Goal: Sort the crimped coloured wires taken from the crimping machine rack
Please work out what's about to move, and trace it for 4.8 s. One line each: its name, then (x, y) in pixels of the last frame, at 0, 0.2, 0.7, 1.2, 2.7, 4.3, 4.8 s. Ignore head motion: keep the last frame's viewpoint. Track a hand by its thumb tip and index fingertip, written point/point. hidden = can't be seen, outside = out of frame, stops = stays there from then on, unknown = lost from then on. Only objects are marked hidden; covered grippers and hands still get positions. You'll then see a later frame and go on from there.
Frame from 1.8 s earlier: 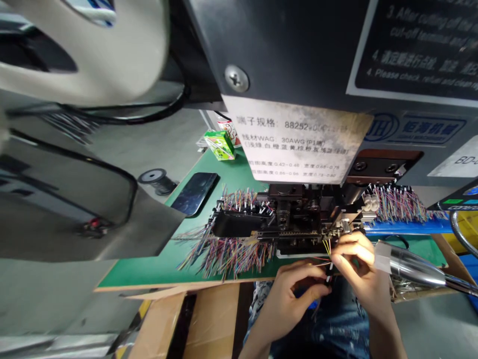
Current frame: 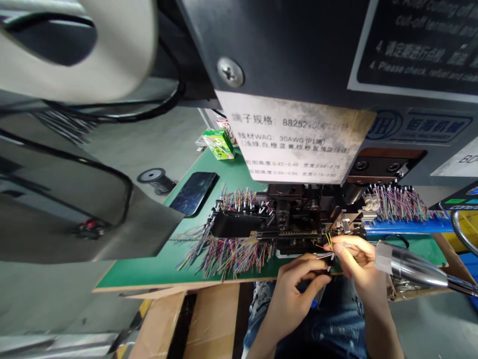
short cable with coloured wires: (331, 255) (331, 255) (331, 263) (331, 257) (331, 273) hidden hidden
left hand: (328, 275)/(331, 272) (328, 275)/(331, 272) (326, 280)/(328, 287) (323, 274)/(330, 272) (323, 283)/(330, 284) (347, 310)/(341, 312) (276, 276)/(279, 277)
right hand: (333, 245)/(328, 242) (332, 244)/(328, 242) (333, 254)/(332, 257) (331, 246)/(328, 246) (332, 275)/(328, 258) (432, 181)/(429, 178) unknown

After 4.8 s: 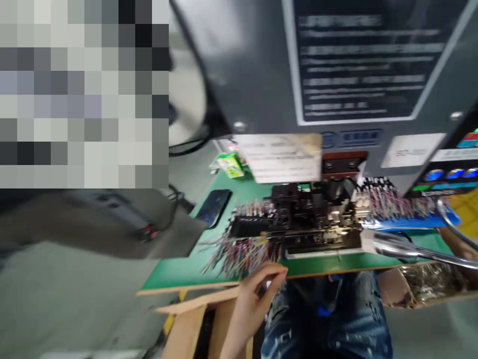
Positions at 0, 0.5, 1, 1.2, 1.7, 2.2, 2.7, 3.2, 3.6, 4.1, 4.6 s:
short cable with coloured wires: hidden hidden hidden hidden (328, 296) (338, 297) (330, 296) (333, 291) (334, 288) (329, 282) (325, 280)
left hand: (284, 273)/(287, 275) (247, 266)/(251, 259) (227, 265)/(235, 268) (189, 298)/(196, 306) (327, 353)/outside (332, 308)/(326, 272) (325, 265)/(328, 278) (325, 272)/(324, 281) (326, 275)/(330, 276) (328, 274)/(321, 281) (323, 266)/(318, 274)

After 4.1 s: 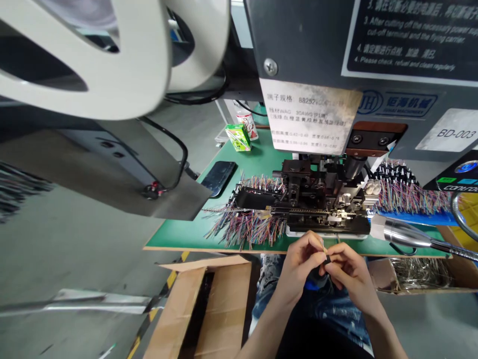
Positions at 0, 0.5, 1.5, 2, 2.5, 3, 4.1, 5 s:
short cable with coloured wires: (328, 261) (324, 259) (324, 273) (325, 272) (330, 261) (332, 260) (330, 260) (332, 242)
left hand: (329, 253)/(320, 259) (325, 246)/(318, 252) (332, 280)/(316, 277) (331, 280)/(319, 275) (326, 252)/(319, 261) (329, 255)/(324, 261) (339, 274)/(335, 275) (346, 253)/(340, 253)
right hand: (325, 263)/(322, 259) (323, 264)/(322, 261) (333, 272)/(319, 277) (333, 274)/(317, 276) (329, 265)/(327, 259) (329, 265)/(328, 257) (335, 259)/(330, 253) (335, 233)/(332, 231)

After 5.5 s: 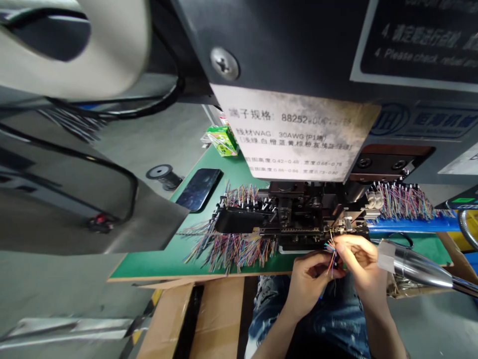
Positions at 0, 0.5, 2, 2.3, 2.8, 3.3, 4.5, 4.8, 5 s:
left hand: (351, 271)/(341, 276) (351, 281)/(337, 290) (341, 298)/(339, 289) (345, 285)/(344, 278) (345, 280)/(345, 272) (338, 299)/(339, 288) (343, 284)/(339, 279) (339, 295)/(339, 286) (342, 284)/(340, 278)
right hand: (335, 246)/(330, 242) (334, 253)/(331, 252) (334, 255)/(334, 263) (336, 249)/(334, 246) (335, 243)/(331, 241) (335, 253)/(334, 261) (335, 247)/(330, 247) (337, 251)/(335, 255) (336, 246)/(331, 246)

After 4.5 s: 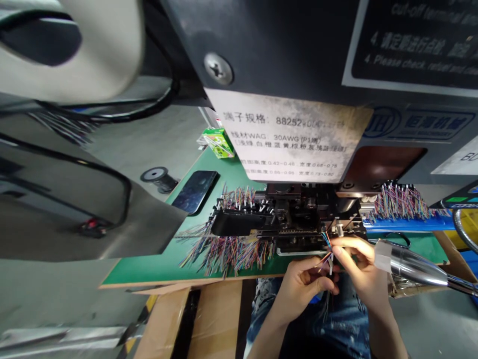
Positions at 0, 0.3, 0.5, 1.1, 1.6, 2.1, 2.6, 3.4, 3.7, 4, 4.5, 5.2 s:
short cable with coloured wires: (330, 261) (331, 267) (332, 260) (331, 259) (333, 259) (331, 257) (329, 271) (332, 255) (331, 254) (330, 255) (330, 260) (329, 256)
left hand: (341, 285)/(337, 279) (337, 296)/(338, 287) (340, 284)/(339, 279) (339, 286)/(335, 281) (342, 281)/(338, 279) (343, 278)/(337, 277) (332, 296)/(334, 287) (341, 275)/(334, 271) (340, 275)/(333, 270) (338, 275)/(333, 270) (338, 280)/(332, 276) (338, 271)/(331, 272)
right hand: (333, 247)/(328, 248) (335, 252)/(333, 255) (334, 247)/(329, 247) (333, 247)/(328, 245) (336, 248)/(333, 245) (333, 244)/(328, 244) (334, 254)/(334, 262) (334, 242)/(332, 237) (333, 241)/(331, 236) (333, 243)/(330, 239) (335, 248)/(332, 246) (333, 242)/(330, 238)

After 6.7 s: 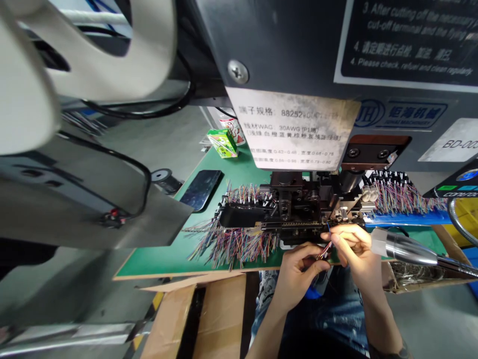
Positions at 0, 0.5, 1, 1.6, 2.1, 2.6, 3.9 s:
short cable with coloured wires: (328, 247) (327, 250) (327, 249) (326, 249) (335, 268) (444, 213) hidden
left hand: (332, 262)/(329, 261) (331, 268)/(327, 266) (332, 266)/(326, 265) (331, 265)/(325, 267) (351, 292)/(341, 283) (357, 297)/(349, 298) (252, 244)/(259, 242)
right hand: (330, 236)/(329, 234) (331, 239)/(328, 240) (331, 236)/(328, 235) (330, 240)/(327, 236) (337, 290)/(341, 295) (440, 226)/(443, 223) (342, 302)/(331, 306)

